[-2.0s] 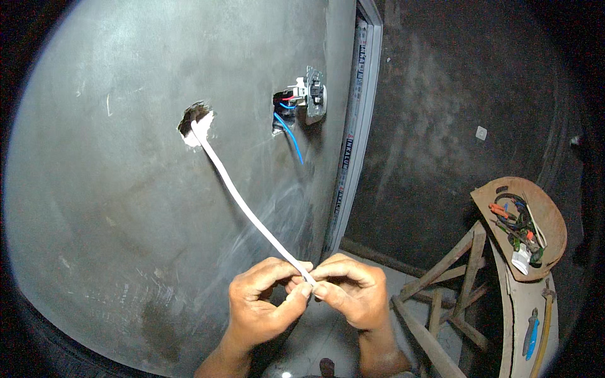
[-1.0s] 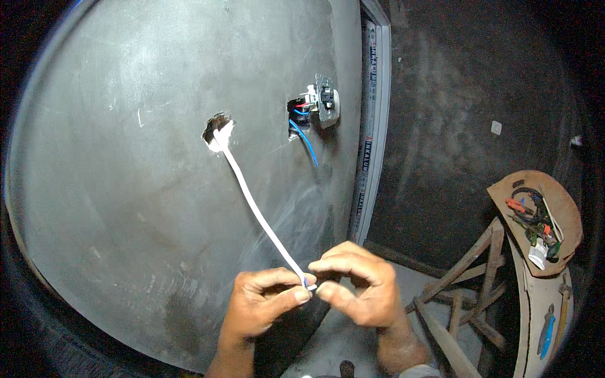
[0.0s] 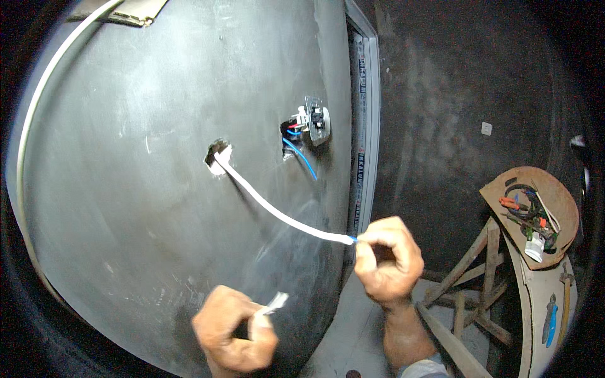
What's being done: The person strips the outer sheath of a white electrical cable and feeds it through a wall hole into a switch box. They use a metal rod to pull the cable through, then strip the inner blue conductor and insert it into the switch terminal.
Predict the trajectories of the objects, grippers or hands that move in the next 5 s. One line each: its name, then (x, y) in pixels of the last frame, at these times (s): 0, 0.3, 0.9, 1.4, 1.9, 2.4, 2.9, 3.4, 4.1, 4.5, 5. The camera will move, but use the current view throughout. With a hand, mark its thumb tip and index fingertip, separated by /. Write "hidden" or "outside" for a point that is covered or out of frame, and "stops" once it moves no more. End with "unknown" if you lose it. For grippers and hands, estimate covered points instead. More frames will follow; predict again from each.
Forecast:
white electrical cable with blue and black conductors: (276, 213) (266, 218) (269, 222) (273, 169) (245, 170) (208, 171) (208, 233) (192, 248) (202, 245) (205, 237) (211, 214)
short white sheath scrap: (276, 303) (362, 341) hidden hidden hidden hidden hidden hidden hidden hidden hidden
long white sheath strip: hidden hidden (236, 245) (162, 216) (198, 228) (227, 237) (261, 209) (252, 233) (199, 243) (220, 244) (244, 225)
left hand: (259, 313)/(252, 305) (312, 274)/(317, 253) (230, 242)/(236, 232) (95, 268)/(100, 251) (289, 281)/(290, 266) (269, 312)/(194, 182) (220, 269)/(206, 259) (261, 265)/(255, 256) (205, 286)/(204, 285) (200, 280)/(201, 271) (218, 188)/(208, 205)
right hand: (360, 245)/(365, 242) (343, 278)/(350, 267) (339, 277)/(345, 263) (342, 166)/(337, 167) (195, 207)/(145, 179) (255, 219)/(233, 223) (274, 207)/(259, 214) (283, 253)/(266, 253) (332, 231)/(327, 238) (335, 230)/(335, 238) (350, 224)/(349, 233)

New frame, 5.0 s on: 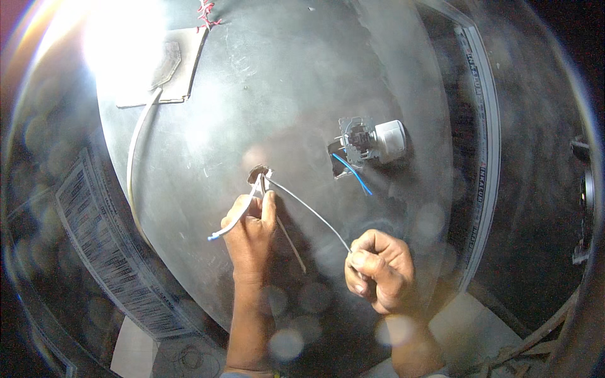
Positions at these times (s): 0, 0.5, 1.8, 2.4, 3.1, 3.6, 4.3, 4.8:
white electrical cable with blue and black conductors: (238, 217) (241, 225) (271, 236) (266, 222) (267, 222) (272, 234) (278, 240) (282, 244)
long white sheath strip: (284, 230) (326, 304) hidden hidden hidden hidden hidden hidden
left hand: (269, 198)/(260, 209) (326, 280)/(316, 287) (285, 277)/(293, 267) (277, 274)/(279, 264) (271, 263)/(286, 250) (266, 246)/(273, 240) (255, 186)/(253, 175) (262, 190)/(253, 192)
right hand: (354, 256)/(354, 265) (354, 256)/(357, 265) (307, 282)/(305, 288) (301, 283)/(303, 289) (303, 274)/(303, 287) (309, 274)/(308, 286) (312, 272)/(310, 282) (315, 271)/(313, 281)

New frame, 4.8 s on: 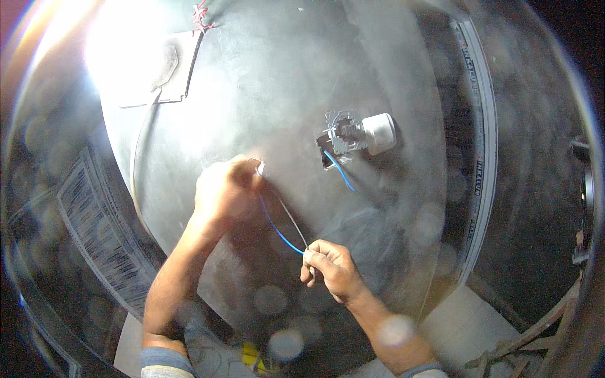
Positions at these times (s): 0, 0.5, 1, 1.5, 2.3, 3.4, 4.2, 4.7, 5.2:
white electrical cable with blue and black conductors: (275, 228) (264, 228) (274, 212) (271, 217) (274, 217) (282, 231) (259, 231) stops
left hand: (255, 177)/(248, 179) (265, 275)/(264, 268) (280, 214)/(285, 202) (280, 221)/(282, 208) (285, 239)/(288, 223) (292, 245)/(298, 233) (379, 328)/(385, 332) (376, 356)/(379, 355) (390, 352)/(393, 348)
right hand: (306, 254)/(305, 264) (296, 265)/(292, 275) (298, 277)/(299, 271) (300, 293)/(293, 299) (384, 368)/(382, 371) (412, 371)/(407, 374) (431, 374)/(427, 377) (420, 373)/(417, 376) (436, 373)/(432, 375)

